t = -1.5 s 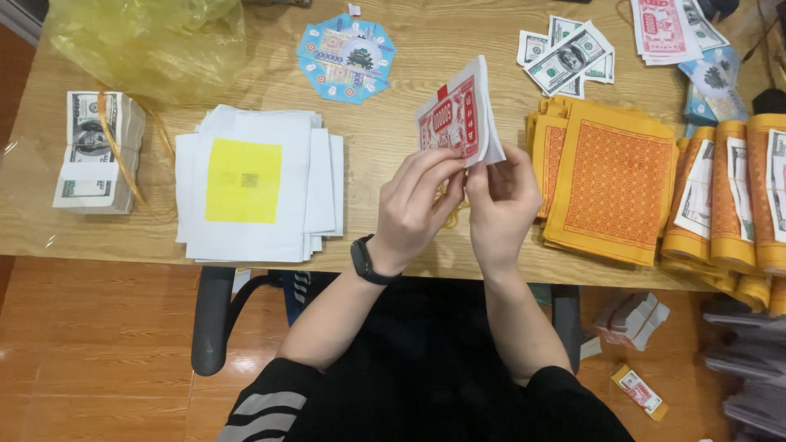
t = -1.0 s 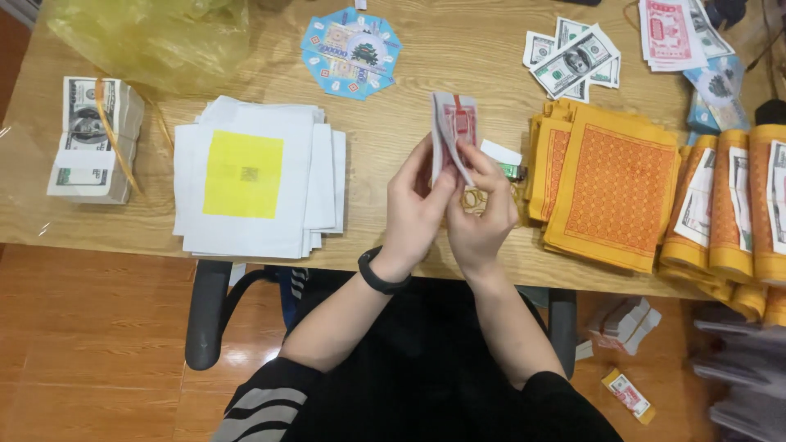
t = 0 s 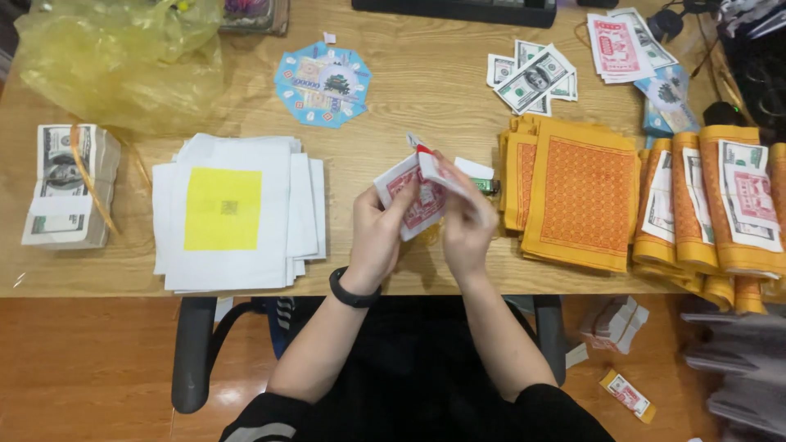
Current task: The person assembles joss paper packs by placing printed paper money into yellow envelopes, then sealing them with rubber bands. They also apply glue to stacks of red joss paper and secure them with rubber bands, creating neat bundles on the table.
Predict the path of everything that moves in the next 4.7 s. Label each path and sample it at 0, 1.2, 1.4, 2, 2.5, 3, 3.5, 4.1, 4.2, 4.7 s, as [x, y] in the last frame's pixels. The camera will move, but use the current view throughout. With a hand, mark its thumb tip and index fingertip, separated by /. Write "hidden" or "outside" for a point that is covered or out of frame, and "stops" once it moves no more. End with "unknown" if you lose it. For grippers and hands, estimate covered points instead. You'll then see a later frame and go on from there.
stack of red joss paper: [424, 188] [407, 201] [401, 199] [358, 225] [386, 224] [400, 218] [399, 226] [401, 233] [393, 233] [391, 230]
green lighter: [484, 185] [484, 185] [484, 185] [503, 139] [439, 197] [397, 208] [379, 239] [397, 233] [397, 233] [391, 228]
left hand: [416, 183]/[418, 179] [372, 211]/[357, 206] [382, 218]/[377, 192] [357, 229]/[374, 203] [371, 192]/[413, 177] [374, 183]/[421, 167] [360, 183]/[419, 178] [384, 199]/[438, 189] [370, 195]/[429, 182] [361, 209]/[401, 185]
right hand: [438, 187]/[436, 165] [634, 182]/[690, 168] [560, 177]/[554, 160] [494, 158]/[497, 148] [440, 216]/[440, 197] [399, 229]/[406, 217] [402, 238]/[396, 230] [410, 252]/[410, 229] [414, 248]/[408, 228] [396, 243]/[397, 231]

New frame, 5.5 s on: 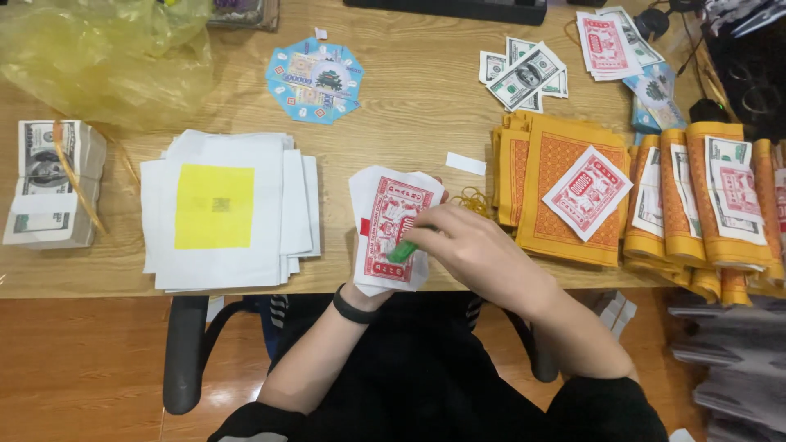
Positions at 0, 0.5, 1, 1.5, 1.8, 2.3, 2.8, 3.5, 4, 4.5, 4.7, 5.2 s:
stack of red joss paper: [393, 228] [391, 224] [379, 223] [382, 224] [390, 230] [398, 225] [390, 220] [413, 225] [397, 223] [402, 213] stops
green lighter: [404, 249] [394, 225] [371, 226] [378, 225] [393, 258] [392, 234] [379, 238] [383, 268] [388, 220] [387, 213] [388, 220] [380, 219]
left hand: [364, 207]/[399, 197] [347, 183]/[402, 172] [342, 190]/[390, 175] [355, 185]/[401, 176] [372, 198]/[413, 195] [362, 205]/[403, 197] [355, 190]/[409, 184] [381, 200]/[422, 197] [378, 191]/[420, 188] [374, 197]/[418, 191] [372, 194]/[417, 189] [365, 186]/[412, 180]
right hand: [419, 241]/[403, 233] [393, 238]/[395, 220] [386, 234]/[382, 220] [392, 242]/[383, 222] [411, 239]/[398, 236] [393, 248]/[399, 231] [394, 243]/[391, 230] [395, 257]/[388, 252] [399, 231]/[390, 213] [390, 228]/[393, 212] [391, 233]/[396, 213] [378, 234]/[388, 220]

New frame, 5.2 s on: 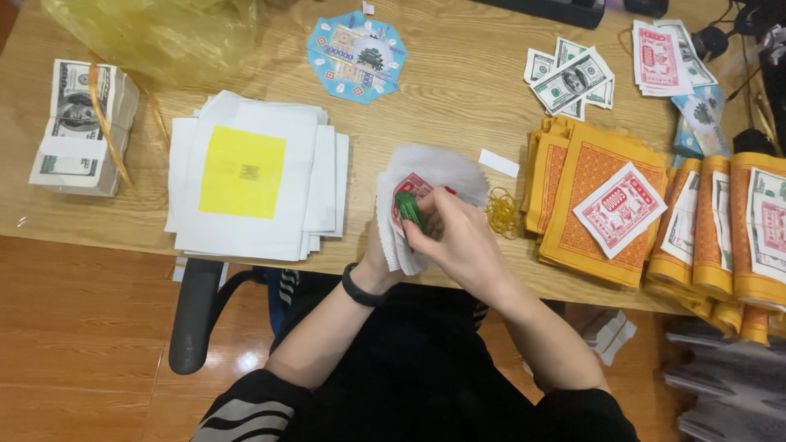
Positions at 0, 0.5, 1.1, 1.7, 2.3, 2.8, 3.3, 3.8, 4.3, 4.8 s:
stack of red joss paper: [430, 206] [435, 189] [424, 224] [420, 208] stops
green lighter: [410, 212] [427, 201] [499, 171] [496, 156] [496, 164] stops
red joss paper batch with red band: hidden hidden hidden hidden hidden hidden [422, 208] [446, 224] [454, 199] [453, 190]
left hand: [394, 176]/[441, 176] [425, 193]/[421, 187] [410, 208]/[426, 163] [425, 231]/[431, 227] [428, 239]/[437, 230] [428, 240]/[438, 230] [430, 243]/[438, 231] [428, 190]/[419, 165] [425, 189]/[426, 168] [412, 193]/[427, 172]
right hand: [404, 226]/[415, 213] [424, 205]/[426, 190] [498, 184]/[502, 169] [492, 168]/[496, 157] [470, 182]/[450, 170] [453, 182]/[442, 171] [436, 195]/[437, 178] [467, 205]/[479, 164] [479, 189]/[499, 155] [476, 187]/[476, 181]

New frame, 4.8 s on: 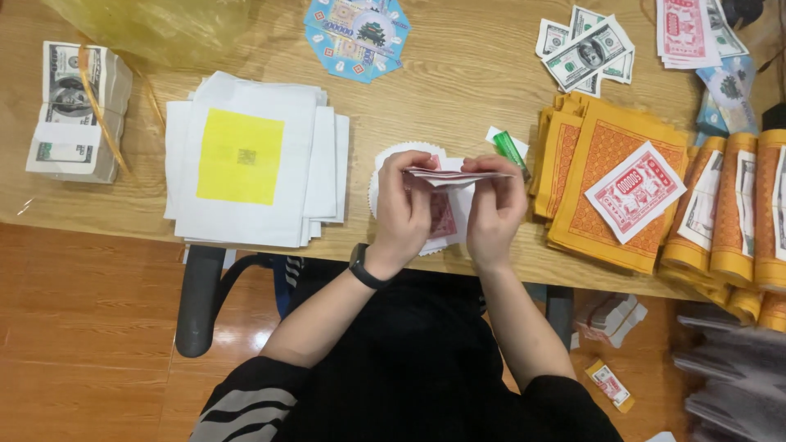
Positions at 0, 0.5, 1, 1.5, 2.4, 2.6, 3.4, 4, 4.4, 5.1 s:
red joss paper batch with red band: [456, 177] [445, 171] [491, 78] [467, 69] stops
thin batch of red joss paper: hidden hidden hidden hidden hidden hidden [430, 178] [457, 184] [456, 169] [481, 78]
left hand: [412, 180]/[428, 158] [408, 176]/[415, 151] [426, 187]/[424, 171] [443, 226]/[440, 220] [440, 222]/[440, 222] [441, 223]/[440, 223] [440, 218]/[440, 198] [442, 172]/[438, 141] [423, 177]/[435, 148] [438, 169]/[439, 144]
right hand: [481, 172]/[480, 166] [458, 175]/[465, 160] [508, 99]/[509, 97] [500, 89]/[497, 91] [464, 149]/[441, 141] [464, 149]/[441, 141] [447, 177]/[451, 142] [478, 167]/[495, 142] [480, 174]/[479, 156] [519, 93]/[516, 96]

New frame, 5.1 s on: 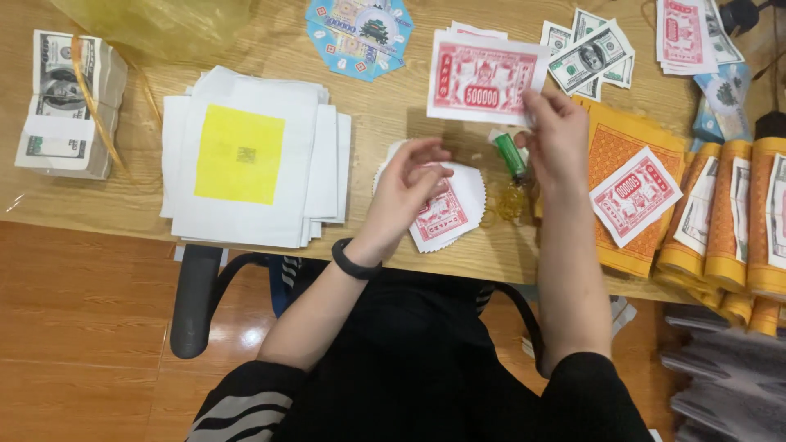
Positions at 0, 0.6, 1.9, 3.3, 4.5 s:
thin batch of red joss paper: [486, 80] [477, 66] [471, 71] stops
thin batch of red joss paper: hidden hidden hidden [454, 174] [480, 67]
left hand: [441, 170]/[443, 145] [449, 218]/[455, 214] [440, 221]/[446, 207] [421, 173]/[432, 154] [407, 158]/[408, 143]
right hand: [523, 96]/[519, 98] [511, 69]/[511, 75] [452, 139]/[428, 132] [465, 173]/[473, 146] [518, 70]/[516, 79]

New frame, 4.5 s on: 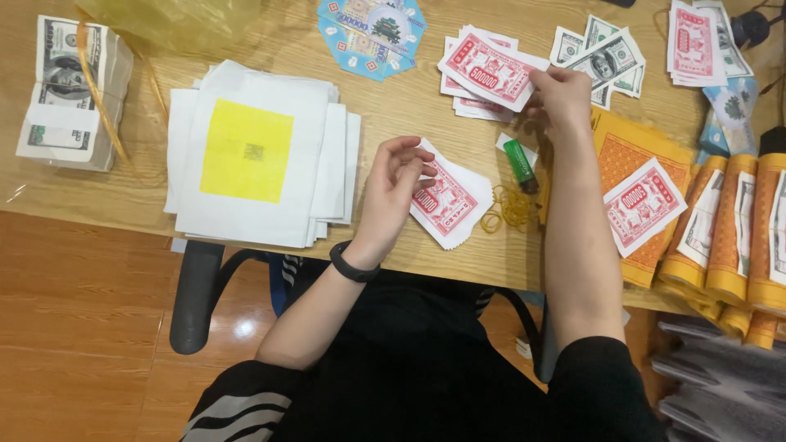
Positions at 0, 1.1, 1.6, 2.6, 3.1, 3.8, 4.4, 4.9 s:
stack of red joss paper: [442, 196] [432, 184] [487, 172] [501, 202] [500, 203] [498, 200] [444, 221] [440, 224]
thin batch of red joss paper: hidden hidden hidden hidden hidden hidden [538, 155] [480, 140]
left hand: [417, 160]/[418, 144] [467, 238]/[466, 210] [448, 190]/[434, 173] [464, 175]/[471, 159] [472, 177]/[473, 154] [469, 208]/[486, 190] [434, 201]/[430, 161] [445, 147]/[448, 106]
right hand: [530, 74]/[528, 83] [440, 191]/[448, 164] [486, 160]/[489, 157] [504, 186]/[503, 167] [503, 190]/[502, 169] [542, 185]/[506, 162] [566, 149]/[576, 133] [492, 152]/[497, 133]

